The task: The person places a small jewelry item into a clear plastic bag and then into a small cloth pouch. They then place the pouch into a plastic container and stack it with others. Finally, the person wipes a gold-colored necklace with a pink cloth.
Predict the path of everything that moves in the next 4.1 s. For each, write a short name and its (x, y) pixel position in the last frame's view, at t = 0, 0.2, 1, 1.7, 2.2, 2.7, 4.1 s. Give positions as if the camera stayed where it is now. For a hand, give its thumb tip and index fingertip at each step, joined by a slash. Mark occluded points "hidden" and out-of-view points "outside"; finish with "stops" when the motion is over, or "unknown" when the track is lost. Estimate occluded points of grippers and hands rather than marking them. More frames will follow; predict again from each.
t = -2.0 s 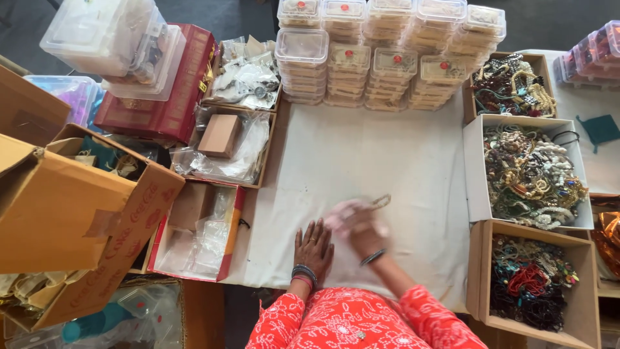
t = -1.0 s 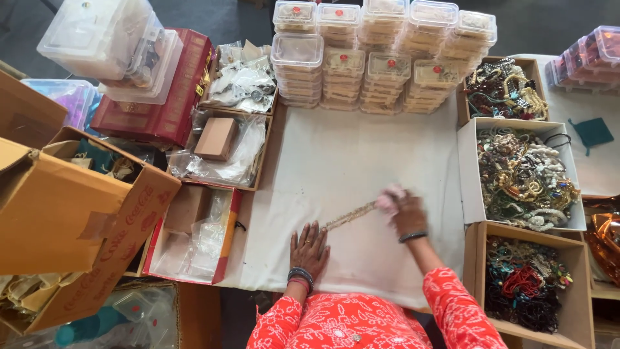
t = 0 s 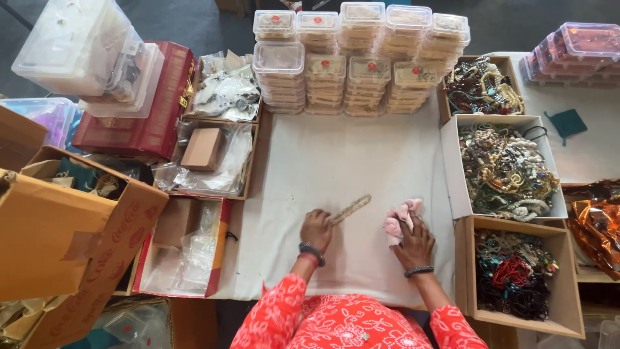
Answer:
gold-colored necklace: (349, 210) (353, 208) (356, 191) (334, 210) (343, 204) (342, 205) (356, 196)
pink cloth: (402, 217) (400, 219) (402, 217) (344, 209) (323, 227) (316, 231) (402, 212)
left hand: (329, 218)/(327, 214) (338, 215)/(338, 211) (333, 219)/(340, 213) (316, 244)/(318, 228) (312, 255)/(317, 234) (313, 250)/(311, 233) (347, 202)/(347, 193)
right hand: (392, 246)/(400, 215) (388, 242)/(398, 215) (391, 239)/(401, 214) (349, 216)/(347, 201) (333, 236)/(324, 222) (326, 239)/(317, 233) (394, 230)/(403, 210)

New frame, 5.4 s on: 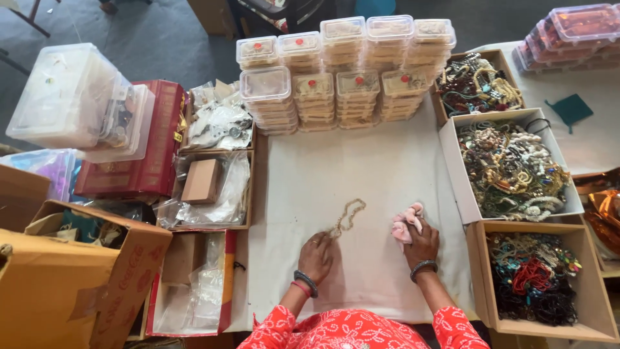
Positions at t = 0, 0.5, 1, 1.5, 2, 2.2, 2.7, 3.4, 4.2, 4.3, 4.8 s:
gold-colored necklace: (347, 218) (346, 217) (348, 220) (341, 234) (348, 223) (352, 221) (340, 202) (328, 229) (337, 224) (332, 232) (341, 223)
pink cloth: (406, 222) (338, 238) (328, 250) (347, 225) (402, 213) (404, 219) (403, 217) (329, 214) (362, 189) (337, 219) (403, 211)
left hand: (330, 256)/(329, 237) (331, 273)/(331, 255) (330, 274)/(329, 259) (330, 274)/(330, 257) (323, 251)/(325, 245) (329, 235)/(330, 233) (340, 225)/(338, 223) (325, 273)/(320, 252) (325, 272)/(320, 252) (324, 272)/(320, 252) (318, 254)/(322, 245)
right hand: (407, 235)/(408, 220) (346, 244)/(336, 237) (338, 253)/(327, 249) (365, 231)/(353, 217) (404, 230)/(402, 208) (400, 243)/(405, 218) (393, 235)/(402, 216) (336, 219)/(331, 211) (366, 202)/(361, 188) (344, 224)/(338, 214) (401, 228)/(402, 208)

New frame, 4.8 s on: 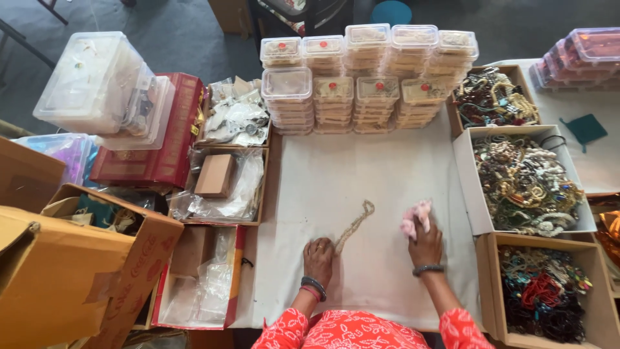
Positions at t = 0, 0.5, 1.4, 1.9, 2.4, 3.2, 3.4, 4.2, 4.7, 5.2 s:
gold-colored necklace: (354, 226) (368, 213) (339, 227) (370, 213) (372, 219) (364, 230) (360, 233) (370, 225) (366, 227) (378, 223)
pink cloth: (416, 218) (419, 228) (350, 223) (348, 234) (387, 241) (391, 209) (381, 214) (346, 244) (426, 228) (427, 229)
left hand: (328, 255)/(333, 246) (358, 205)/(357, 197) (329, 269)/(324, 244) (347, 256)/(340, 234) (353, 265)/(352, 245) (339, 273)/(340, 252) (339, 271)/(340, 250) (340, 271)/(340, 255) (333, 245)/(331, 237) (357, 232)/(357, 223)
right hand: (412, 235)/(415, 215) (410, 244)/(419, 225) (361, 233)/(359, 216) (348, 245)/(346, 230) (375, 258)/(389, 230) (391, 215)/(388, 200) (382, 222)/(376, 208) (351, 250)/(340, 239) (427, 245)/(428, 226) (424, 245)/(430, 226)

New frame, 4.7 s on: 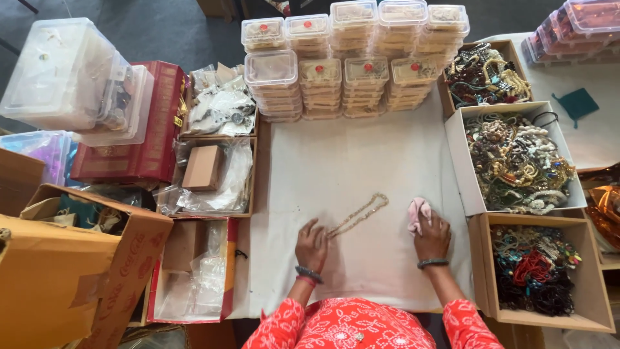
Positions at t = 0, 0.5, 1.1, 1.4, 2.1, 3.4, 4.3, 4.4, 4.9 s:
gold-colored necklace: (357, 215) (369, 210) (375, 187) (359, 207) (356, 217) (357, 216) (368, 208) (370, 206) (378, 201)
pink cloth: (418, 213) (418, 214) (419, 215) (418, 215) (381, 189) (382, 184) (409, 212) stops
left hand: (324, 235)/(323, 228) (349, 220)/(349, 212) (364, 216)/(370, 208) (345, 258)/(345, 232) (342, 266)/(341, 243) (339, 264)/(339, 244) (353, 215)/(352, 211) (362, 212)/(361, 209) (376, 200)/(368, 201)
right hand: (419, 229)/(419, 211) (416, 230)/(421, 211) (417, 230)/(422, 212) (417, 229)/(421, 211) (384, 198)/(384, 186) (386, 199)/(386, 181) (409, 227)/(414, 211) stops

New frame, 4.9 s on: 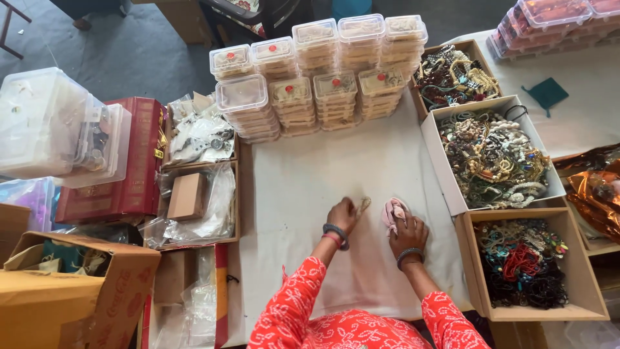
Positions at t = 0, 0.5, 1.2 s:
pink cloth: (394, 213) (394, 214) (353, 228)
left hand: (359, 207)/(352, 209) (339, 240)/(343, 230) (337, 269)/(335, 250)
right hand: (393, 229)/(398, 214) (393, 229)/(396, 213) (356, 242)/(355, 245)

